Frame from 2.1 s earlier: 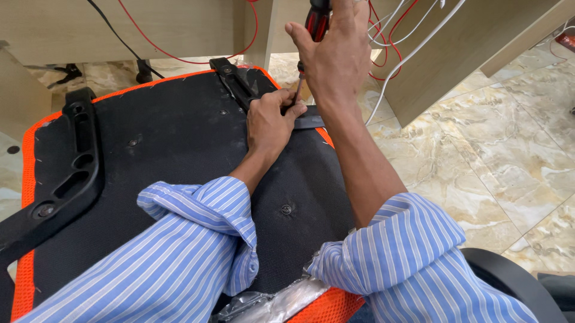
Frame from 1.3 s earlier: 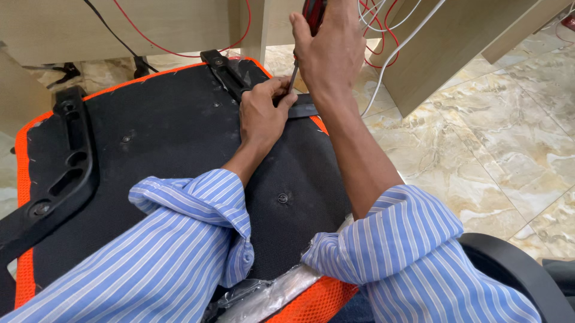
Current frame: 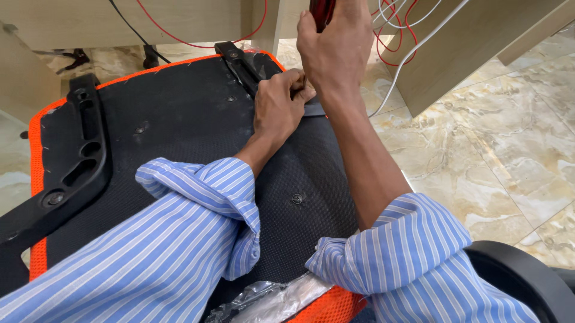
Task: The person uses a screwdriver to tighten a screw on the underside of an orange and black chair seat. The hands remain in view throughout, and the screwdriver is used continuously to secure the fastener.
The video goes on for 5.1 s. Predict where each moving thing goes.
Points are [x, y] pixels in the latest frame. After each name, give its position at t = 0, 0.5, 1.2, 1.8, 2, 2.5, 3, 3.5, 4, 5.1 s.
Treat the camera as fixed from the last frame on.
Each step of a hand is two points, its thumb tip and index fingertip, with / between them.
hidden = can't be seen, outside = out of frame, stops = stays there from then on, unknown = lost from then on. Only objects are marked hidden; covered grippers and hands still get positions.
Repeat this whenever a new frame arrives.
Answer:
red and black screwdriver: [320, 20] [317, 16] [316, 14] [320, 13] [321, 8] [329, 10] [314, 6] [322, 5] [327, 3] [320, 8]
left hand: [314, 89]/[307, 82] [304, 80]/[302, 78] [299, 84]/[302, 76] [308, 88]/[305, 79] [310, 86]/[306, 79] stops
right hand: [304, 6]/outside [308, 8]/[324, 2] outside [299, 7]/outside [309, 3]/outside [305, 2]/outside [293, 1]/outside outside outside/[328, 7] outside

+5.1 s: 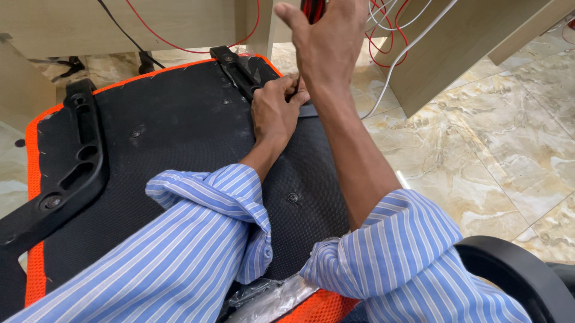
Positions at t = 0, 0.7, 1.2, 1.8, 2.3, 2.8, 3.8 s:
red and black screwdriver: [312, 15] [313, 14] [318, 21] [318, 16] [328, 21] [320, 19] [299, 17]
right hand: [283, 6]/[321, 4] outside/[316, 1] [310, 4]/[324, 15] [300, 18]/outside [312, 23]/outside [297, 20]/outside [293, 32]/outside

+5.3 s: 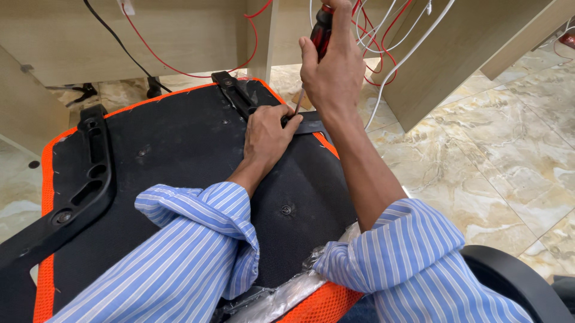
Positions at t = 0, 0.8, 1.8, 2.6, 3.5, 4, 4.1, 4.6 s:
red and black screwdriver: [319, 47] [323, 56] [305, 56] [297, 56] [293, 54] [322, 56] [325, 51] [303, 57]
right hand: [305, 39]/[331, 5] [299, 53]/[342, 19] [282, 55]/[308, 21] [287, 68]/[308, 4] [289, 73]/[301, 11] [304, 54]/[345, 15] [315, 53]/[345, 13] [282, 66]/[317, 17]

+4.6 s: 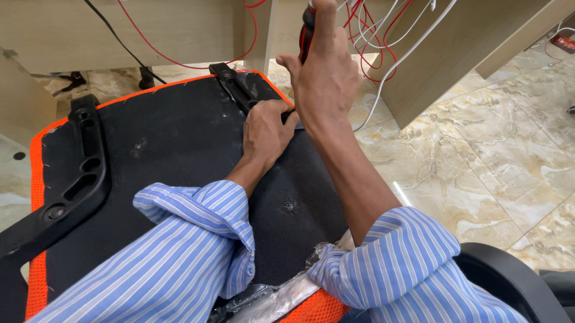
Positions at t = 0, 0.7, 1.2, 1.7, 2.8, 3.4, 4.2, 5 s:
red and black screwdriver: [305, 48] [302, 44] [294, 47] [325, 47] [304, 53] [301, 58] [305, 58] [308, 58]
right hand: [282, 58]/[320, 6] [290, 52]/outside [284, 46]/outside [315, 46]/[341, 14] [285, 43]/[316, 22] [280, 51]/[318, 19] [294, 50]/[315, 17] [296, 43]/[315, 20]

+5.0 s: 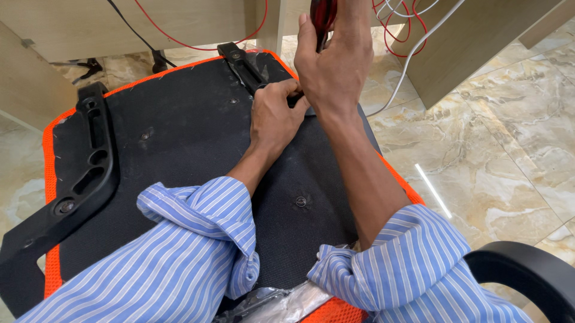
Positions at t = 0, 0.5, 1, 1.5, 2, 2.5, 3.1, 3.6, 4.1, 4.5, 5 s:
right hand: [308, 13]/outside [302, 19]/outside [292, 21]/outside [294, 20]/outside [300, 13]/outside [303, 17]/outside [301, 5]/outside [283, 22]/outside [286, 17]/outside [293, 16]/[332, 4] [294, 17]/outside

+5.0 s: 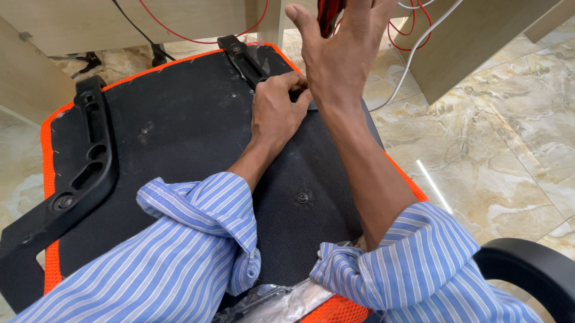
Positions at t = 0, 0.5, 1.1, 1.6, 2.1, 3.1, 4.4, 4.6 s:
right hand: [297, 7]/outside [308, 8]/outside [300, 4]/outside [316, 9]/outside [306, 7]/outside [310, 10]/outside [302, 12]/outside [311, 1]/outside

